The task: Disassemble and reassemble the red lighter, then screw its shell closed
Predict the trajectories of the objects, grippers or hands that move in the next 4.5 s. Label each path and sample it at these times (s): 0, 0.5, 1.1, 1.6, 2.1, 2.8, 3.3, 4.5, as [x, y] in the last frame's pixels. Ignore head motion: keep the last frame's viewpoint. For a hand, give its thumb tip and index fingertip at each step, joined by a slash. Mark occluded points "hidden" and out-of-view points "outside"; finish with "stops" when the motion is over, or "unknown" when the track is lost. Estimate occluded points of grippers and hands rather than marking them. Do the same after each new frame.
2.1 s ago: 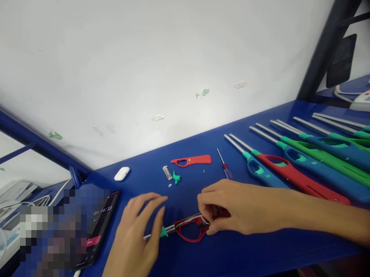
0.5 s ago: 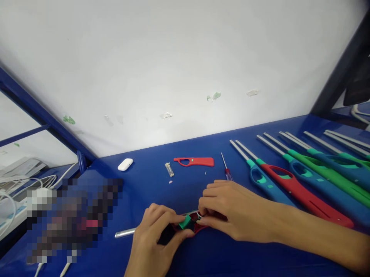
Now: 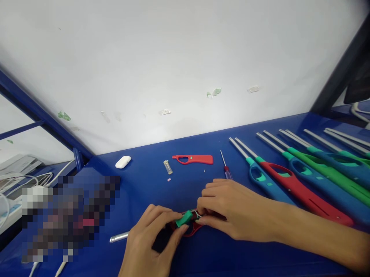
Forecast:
green plastic trigger: [184, 219] [173, 227] [181, 220] [187, 220] [186, 221] [189, 224] [190, 224] [190, 219]
left hand: [185, 221]/[186, 221] [175, 221]/[166, 244] [172, 221]/[183, 213] [176, 221]/[187, 215] [178, 220]/[186, 215] [176, 219]/[184, 222] [176, 219]/[187, 222] [174, 211]/[186, 215]

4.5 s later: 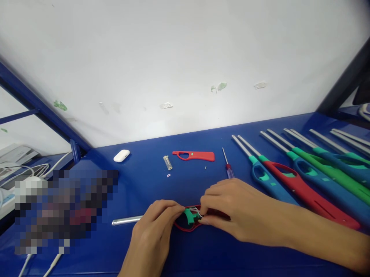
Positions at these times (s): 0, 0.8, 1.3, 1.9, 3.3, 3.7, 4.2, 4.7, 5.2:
left hand: [173, 208]/[186, 211] [187, 220]/[188, 217] [187, 220]/[189, 216] [186, 220]/[187, 212] [184, 219]/[189, 214] [183, 220]/[190, 219] [184, 222]/[191, 213] [170, 225]/[176, 201] [158, 217]/[167, 215]
right hand: [202, 221]/[208, 223] [201, 219]/[209, 226] [210, 223]/[211, 227] [202, 219]/[207, 220] [200, 214]/[210, 224] [201, 214]/[213, 228] [205, 222]/[211, 234] [197, 233]/[200, 215] [199, 227]/[196, 216]

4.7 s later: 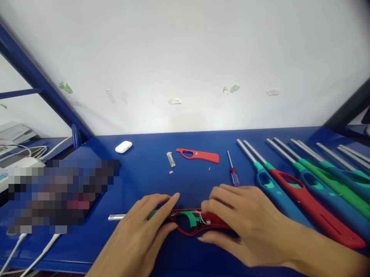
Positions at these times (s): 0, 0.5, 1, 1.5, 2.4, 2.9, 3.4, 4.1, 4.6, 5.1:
small clear fuel canister: [171, 159] [171, 159] [171, 159] [171, 159] [171, 159] [170, 159] [174, 154] [200, 162] [201, 170] [202, 166]
tiny pale pink plastic piece: [171, 172] [171, 172] [171, 172] [171, 172] [171, 172] [171, 172] [171, 172] hidden hidden [192, 163]
left hand: [172, 223]/[179, 199] [160, 213]/[168, 211] [183, 219]/[194, 212] [190, 211]/[193, 213] [167, 179]/[166, 172] [172, 159]/[168, 151] [183, 152]/[179, 146] [178, 170]/[177, 164] [187, 169]/[186, 165] [193, 163]/[193, 159]
right hand: [200, 234]/[203, 215] [200, 227]/[197, 216] [198, 231]/[201, 218] [197, 230]/[206, 217] [216, 163]/[212, 156] [207, 172]/[201, 160] [203, 165]/[198, 164] [204, 167]/[200, 166] [204, 171]/[202, 174] [205, 168]/[204, 172]

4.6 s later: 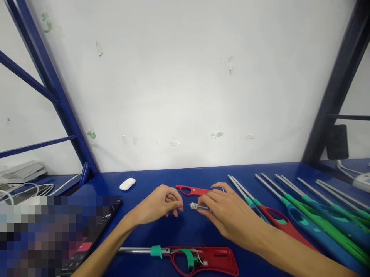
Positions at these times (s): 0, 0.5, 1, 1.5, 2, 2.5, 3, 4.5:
small clear fuel canister: [198, 206] [199, 202] [199, 200] [199, 201] [198, 200] [198, 200] [195, 203] [201, 199]
left hand: [186, 206]/[186, 202] [191, 199]/[192, 195] [191, 195]/[190, 189] [189, 193]/[187, 189] [188, 193]/[185, 190] [187, 194]/[185, 190] [190, 204]/[188, 192] [196, 250]/[204, 256]
right hand: [201, 207]/[200, 211] [202, 204]/[201, 208] [204, 203]/[199, 206] [204, 204]/[197, 207] [203, 205]/[196, 207] [201, 206]/[196, 208] [198, 209]/[196, 217] [207, 202]/[204, 206]

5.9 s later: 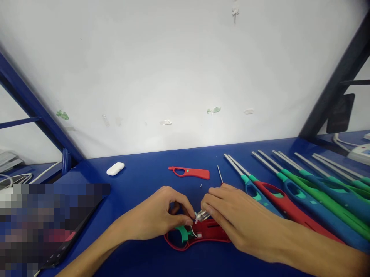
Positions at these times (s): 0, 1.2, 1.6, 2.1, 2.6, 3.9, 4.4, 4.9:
left hand: [198, 223]/[192, 224] [197, 222]/[190, 223] [198, 224]/[191, 225] [198, 222]/[191, 224] [199, 222]/[191, 224] [197, 221]/[186, 218] [199, 222]/[191, 217] [199, 219]/[190, 222]
right hand: [212, 209]/[212, 224] [216, 211]/[210, 224] [217, 213]/[210, 224] [215, 211]/[206, 226] [220, 214]/[207, 224] [220, 213]/[203, 222] [219, 211]/[204, 220] [220, 207]/[202, 217]

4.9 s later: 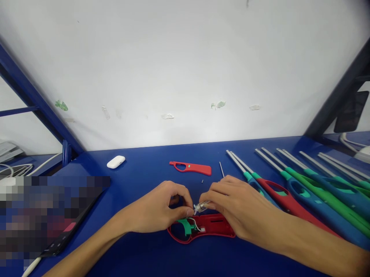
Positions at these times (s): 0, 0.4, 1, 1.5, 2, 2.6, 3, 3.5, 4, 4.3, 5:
open red lighter body with metal nozzle: [180, 230] [180, 233] [177, 236] [172, 242] [173, 242] [174, 243] [172, 243] [173, 243] [172, 247] [172, 247] [177, 241]
green plastic trigger: [187, 226] [185, 230] [181, 233] [178, 237] [175, 236] [177, 235] [178, 239] [179, 239] [178, 244] [178, 244] [179, 241]
small clear fuel canister: [202, 207] [202, 210] [199, 221] [199, 227] [198, 231] [197, 230] [197, 231] [197, 230] [197, 233] stops
left hand: [201, 214]/[190, 216] [202, 219]/[192, 220] [197, 222]/[192, 222] [198, 223]/[191, 225] [186, 263]/[190, 229] [187, 272]/[190, 231] [185, 231]/[193, 231] [180, 229]/[192, 231] [194, 237]/[191, 232] [192, 239]/[190, 234] [183, 237]/[187, 231]
right hand: [221, 203]/[203, 212] [220, 206]/[200, 216] [213, 217]/[208, 224] [218, 222]/[201, 224] [221, 228]/[202, 231] [208, 236]/[207, 236] [206, 238]/[207, 237] [206, 237]/[206, 236] [208, 241]/[208, 237] [209, 242]/[212, 243] [205, 242]/[203, 235]

